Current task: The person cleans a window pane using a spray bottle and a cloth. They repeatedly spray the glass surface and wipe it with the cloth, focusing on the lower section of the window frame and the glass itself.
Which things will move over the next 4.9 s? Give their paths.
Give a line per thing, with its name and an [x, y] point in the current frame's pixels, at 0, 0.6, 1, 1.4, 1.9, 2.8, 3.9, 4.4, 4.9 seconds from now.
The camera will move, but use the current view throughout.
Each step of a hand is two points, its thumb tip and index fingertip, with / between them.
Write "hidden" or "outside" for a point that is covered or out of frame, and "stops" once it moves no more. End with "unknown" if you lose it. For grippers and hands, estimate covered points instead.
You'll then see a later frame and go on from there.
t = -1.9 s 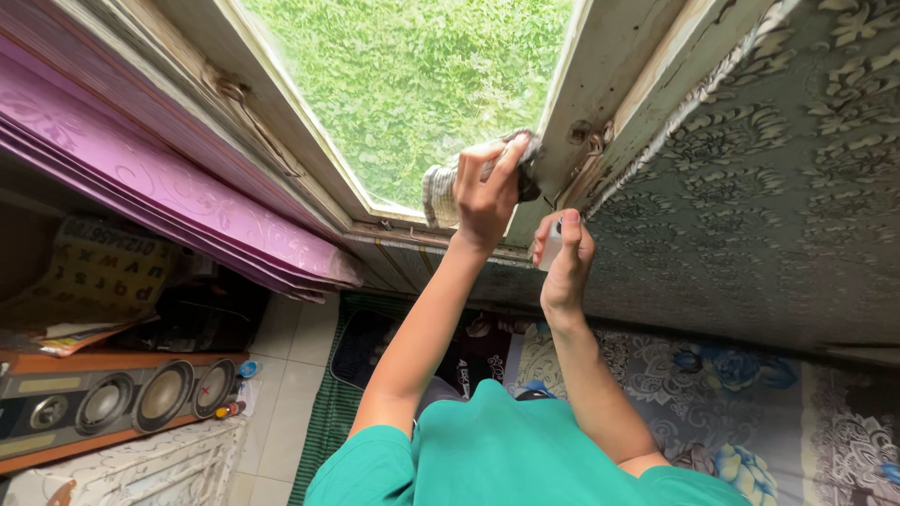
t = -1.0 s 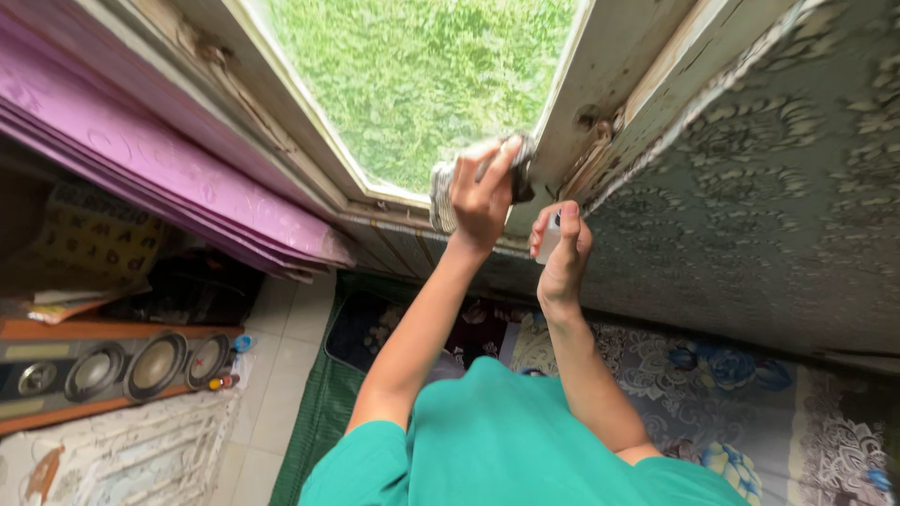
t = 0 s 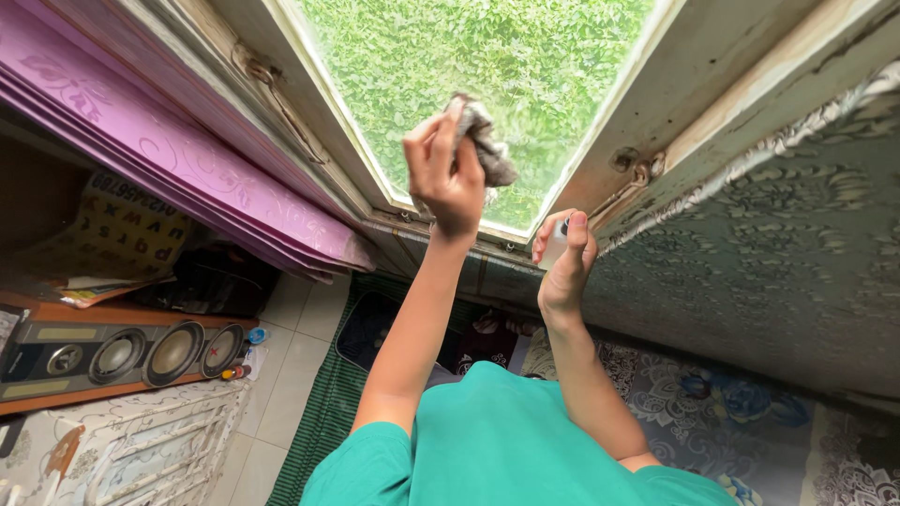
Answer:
grey striped cloth: [471, 148] [427, 137] [411, 122] [399, 122] [381, 124] [369, 92] [414, 101] [388, 131] [329, 109]
small translucent spray bottle: [555, 243] [511, 217] [493, 206] [485, 194] [463, 178] [463, 169] [502, 196] [480, 192] [444, 178]
left hand: [463, 129]/[459, 107] [444, 117]/[443, 96] [439, 104]/[435, 84] [427, 101]/[425, 81] [408, 106]/[409, 88] [393, 71]/[389, 45] [432, 73]/[434, 51] [404, 107]/[407, 88] [340, 85]/[332, 64]
right hand: [583, 217]/[549, 236] [535, 190]/[510, 206] [515, 180]/[492, 196] [509, 169]/[486, 186] [488, 149]/[466, 168] [487, 142]/[466, 159] [528, 168]/[501, 185] [504, 164]/[481, 182] [464, 148]/[447, 169]

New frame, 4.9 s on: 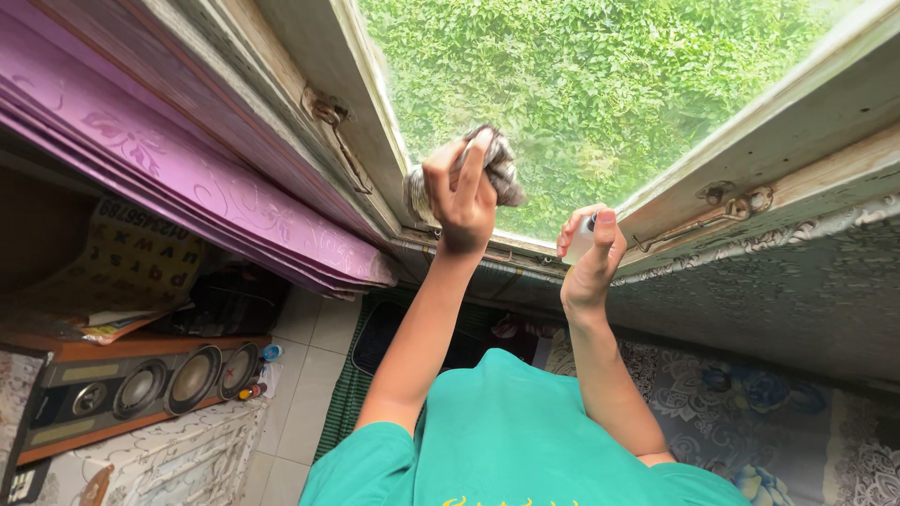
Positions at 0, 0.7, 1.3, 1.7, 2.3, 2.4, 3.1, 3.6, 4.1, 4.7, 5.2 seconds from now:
grey striped cloth: [471, 176] [436, 183] [406, 146] [391, 149] [370, 135] [373, 138] [409, 140] [409, 132] [398, 117] [395, 97] [393, 106]
small translucent spray bottle: [581, 240] [526, 220] [484, 196] [463, 179] [427, 152] [428, 147] [486, 163] [503, 179] [496, 170] [492, 159] [476, 158]
left hand: [480, 149]/[485, 133] [440, 163]/[438, 146] [391, 127]/[380, 92] [383, 131]/[366, 101] [367, 112]/[351, 81] [372, 117]/[352, 86] [392, 116]/[388, 87] [387, 108]/[381, 78] [375, 90]/[366, 59] [371, 72]/[364, 36] [372, 81]/[368, 52]
right hand: [613, 213]/[576, 228] [549, 195]/[521, 212] [505, 168]/[481, 187] [483, 146]/[461, 165] [432, 107]/[426, 147] [432, 98]/[428, 138] [498, 116]/[479, 151] [521, 138]/[496, 168] [515, 131]/[489, 160] [509, 116]/[483, 143] [494, 118]/[470, 146]

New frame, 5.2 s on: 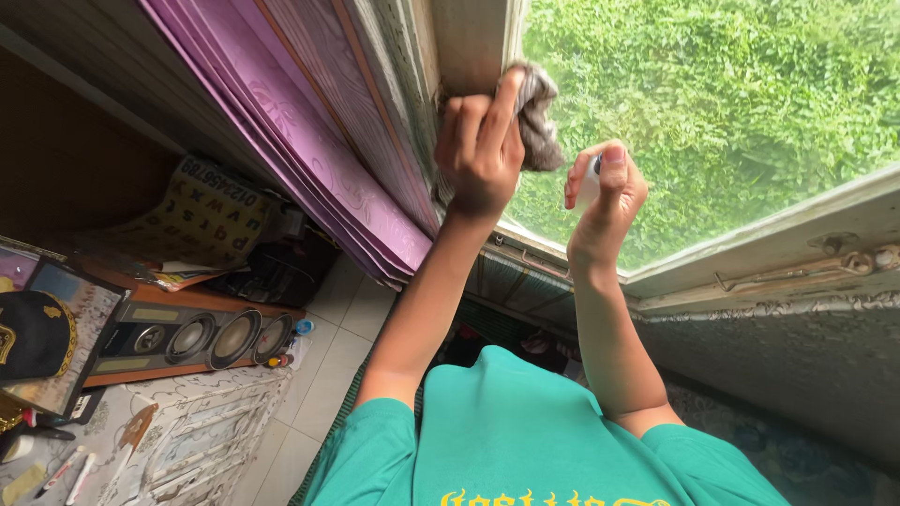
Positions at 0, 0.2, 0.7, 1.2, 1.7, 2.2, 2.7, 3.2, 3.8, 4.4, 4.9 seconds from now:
grey striped cloth: [520, 125] [524, 123] [535, 118] [530, 138] [531, 151] [532, 140] [539, 127] [527, 198] [514, 230] [545, 233] [527, 232]
small translucent spray bottle: [589, 184] [593, 186] [610, 196] [594, 198] [603, 206] [600, 219] [612, 229] [626, 260] [606, 279] [610, 284] [588, 288]
left hand: [502, 99]/[513, 74] [504, 101]/[514, 70] [510, 91]/[525, 60] [517, 110]/[528, 84] [520, 124]/[532, 99] [520, 113]/[531, 89] [527, 97]/[540, 72] [516, 181]/[521, 165] [507, 219]/[505, 206] [542, 223]/[543, 210] [518, 218]/[516, 204]
right hand: [620, 150]/[581, 171] [623, 153]/[586, 174] [644, 163]/[604, 183] [624, 165]/[587, 184] [632, 176]/[594, 194] [631, 192]/[593, 208] [646, 204]/[605, 217] [656, 235]/[620, 251] [631, 254]/[605, 268] [636, 261]/[611, 275] [612, 266]/[586, 280]

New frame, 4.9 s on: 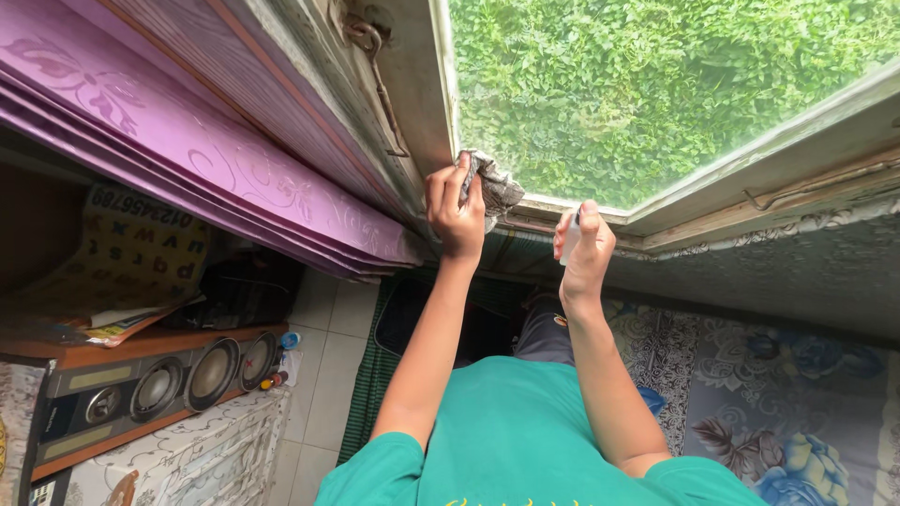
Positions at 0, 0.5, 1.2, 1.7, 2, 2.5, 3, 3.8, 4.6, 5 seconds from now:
grey striped cloth: [487, 187] [478, 212] [475, 215] [445, 264] [448, 247] [471, 220] [478, 218] [475, 217] [483, 200] [488, 210]
small translucent spray bottle: [571, 238] [567, 252] [552, 254] [491, 247] [503, 250] [522, 253] [523, 257] [520, 254] [536, 254] [544, 252]
left hand: [472, 173]/[465, 157] [465, 195]/[459, 180] [462, 201]/[457, 185] [438, 251]/[431, 237] [446, 233]/[440, 217] [462, 206]/[458, 193] [470, 202]/[466, 186] [468, 207]/[466, 190] [471, 188]/[462, 174] [471, 195]/[467, 182]
right hand: [593, 205]/[567, 228] [588, 218]/[562, 242] [567, 223]/[544, 246] [495, 220]/[489, 247] [511, 222]/[498, 249] [533, 224]/[516, 250] [534, 225]/[518, 252] [533, 225]/[516, 252] [552, 226]/[532, 250] [560, 227]/[538, 250]

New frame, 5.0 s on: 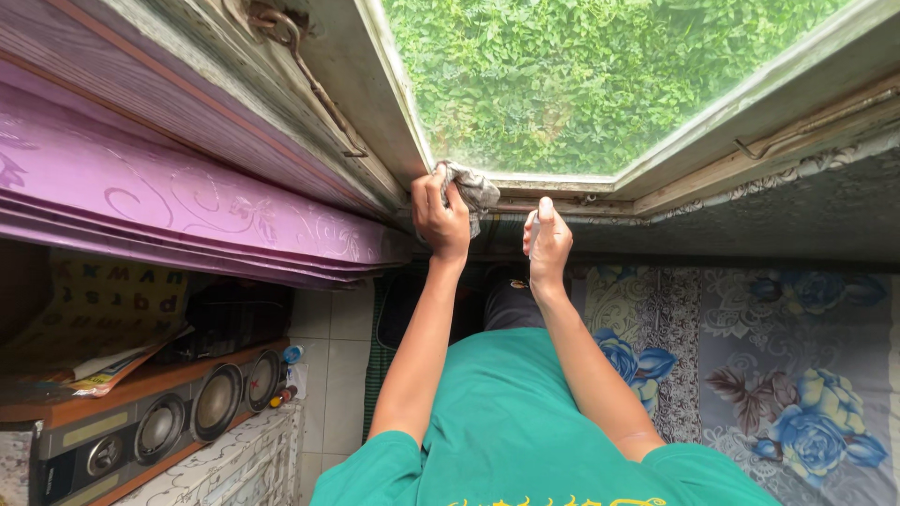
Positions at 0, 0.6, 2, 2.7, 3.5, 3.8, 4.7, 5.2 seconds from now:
grey striped cloth: [468, 194] [479, 197] [506, 191] [519, 200] [530, 198] [533, 202] [571, 202] [584, 203]
small translucent spray bottle: [534, 231] [543, 233] [554, 237] [577, 236] [595, 250] [604, 252] [625, 261] [621, 259]
left hand: [448, 181]/[441, 167] [464, 182]/[458, 167] [502, 180]/[497, 169] [515, 187]/[518, 175] [531, 182]/[536, 174] [568, 184]/[582, 173] [603, 190]/[628, 177] [607, 190]/[634, 174]
right hand: [548, 201]/[529, 229] [558, 205]/[537, 231] [572, 207]/[550, 233] [600, 205]/[573, 228] [623, 222]/[592, 243] [632, 226]/[599, 246] [654, 238]/[621, 254] [650, 236]/[616, 253]

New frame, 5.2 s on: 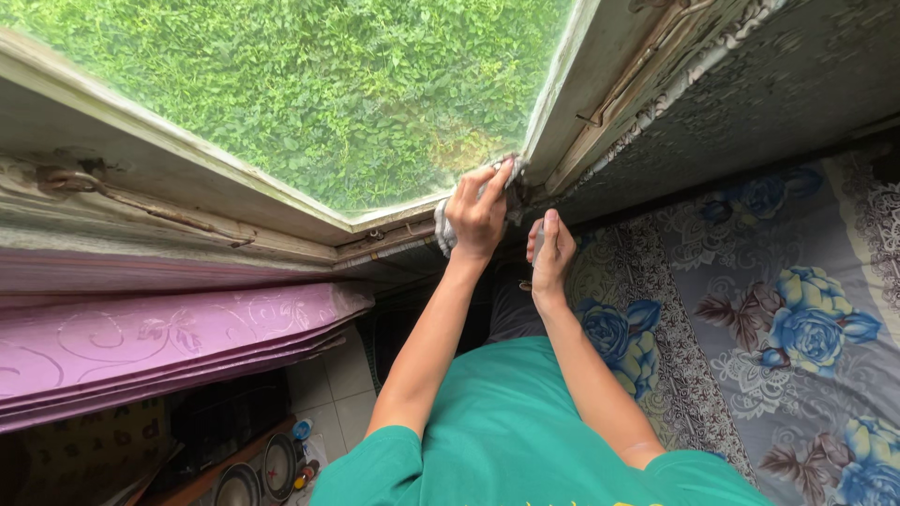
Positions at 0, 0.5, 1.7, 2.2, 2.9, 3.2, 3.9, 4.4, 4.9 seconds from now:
grey striped cloth: [477, 205] [475, 208] [420, 218] [400, 230] [369, 238] [373, 245] [395, 235] [384, 238] [392, 235]
small translucent spray bottle: [539, 243] [527, 240] [483, 241] [469, 248] [440, 252] [440, 256] [465, 255] [476, 234] [476, 216]
left hand: [496, 185]/[509, 164] [484, 194]/[494, 172] [412, 208]/[407, 201] [384, 220]/[373, 211] [351, 228]/[339, 227] [354, 233]/[340, 231] [379, 226]/[366, 222] [408, 215]/[395, 208] [413, 209]/[394, 208]
right hand: [555, 213]/[535, 238] [543, 209]/[523, 233] [494, 212]/[483, 237] [478, 216]/[469, 242] [443, 222]/[439, 248] [441, 226]/[438, 252] [469, 223]/[463, 248] [482, 204]/[475, 229] [479, 181]/[473, 210]

